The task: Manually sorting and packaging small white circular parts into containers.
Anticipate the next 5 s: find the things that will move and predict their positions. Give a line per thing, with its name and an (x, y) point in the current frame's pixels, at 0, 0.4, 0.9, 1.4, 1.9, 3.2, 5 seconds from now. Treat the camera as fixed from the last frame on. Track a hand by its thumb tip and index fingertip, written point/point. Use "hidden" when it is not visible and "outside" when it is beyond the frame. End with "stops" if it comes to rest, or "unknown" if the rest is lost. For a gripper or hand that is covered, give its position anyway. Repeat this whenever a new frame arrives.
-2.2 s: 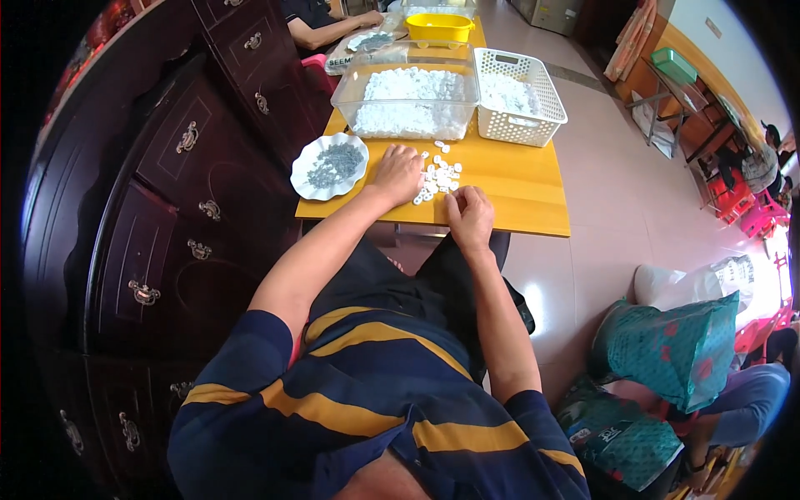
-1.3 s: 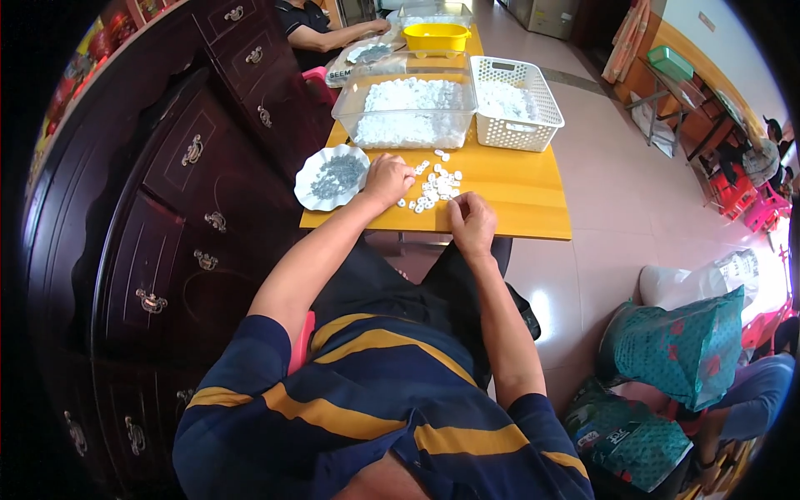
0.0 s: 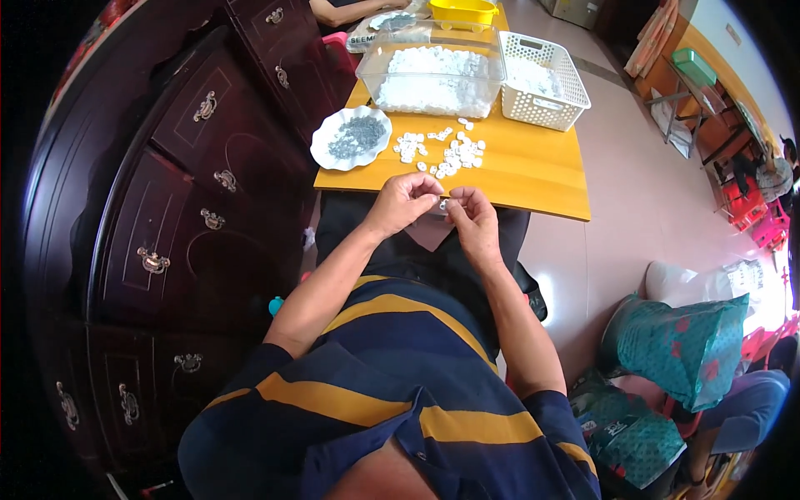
left hand: (436, 198)/(439, 195) (436, 202)/(438, 197) (432, 206)/(436, 201) (429, 204)/(434, 189) (421, 187)/(425, 173) (418, 189)/(422, 179) (414, 205)/(418, 193)
right hand: (450, 203)/(450, 196) (447, 205)/(450, 200) (443, 210)/(446, 206) (442, 209)/(446, 205) (447, 203)/(450, 200) (445, 203)/(442, 201) (438, 207)/(434, 205)

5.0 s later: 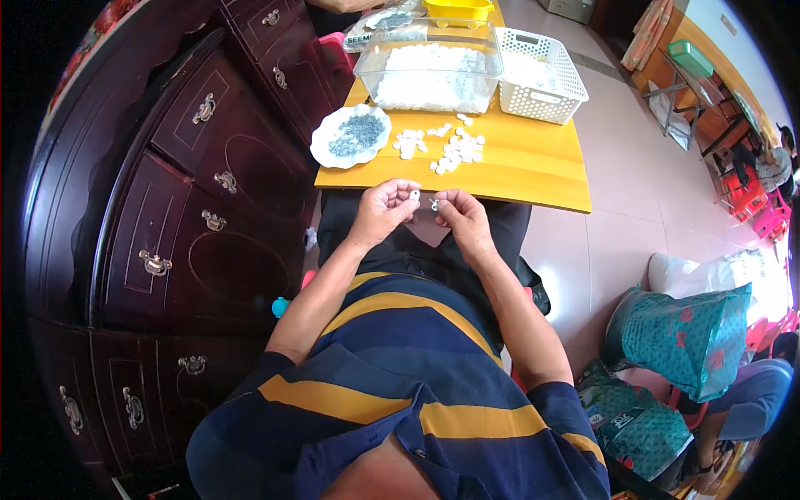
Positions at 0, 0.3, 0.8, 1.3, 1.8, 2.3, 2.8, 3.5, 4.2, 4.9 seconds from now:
white round plastic cap: (414, 195) (417, 198) (420, 201) (421, 203) (422, 201) (424, 202) stops
left hand: (415, 202)/(418, 189) (418, 205)/(422, 192) (420, 207)/(425, 195) (421, 209)/(426, 197) (421, 207)/(427, 195) (423, 208)/(430, 197) (426, 210)/(433, 201) (433, 215)/(436, 193) (435, 206)/(431, 192) (431, 210)/(427, 215)

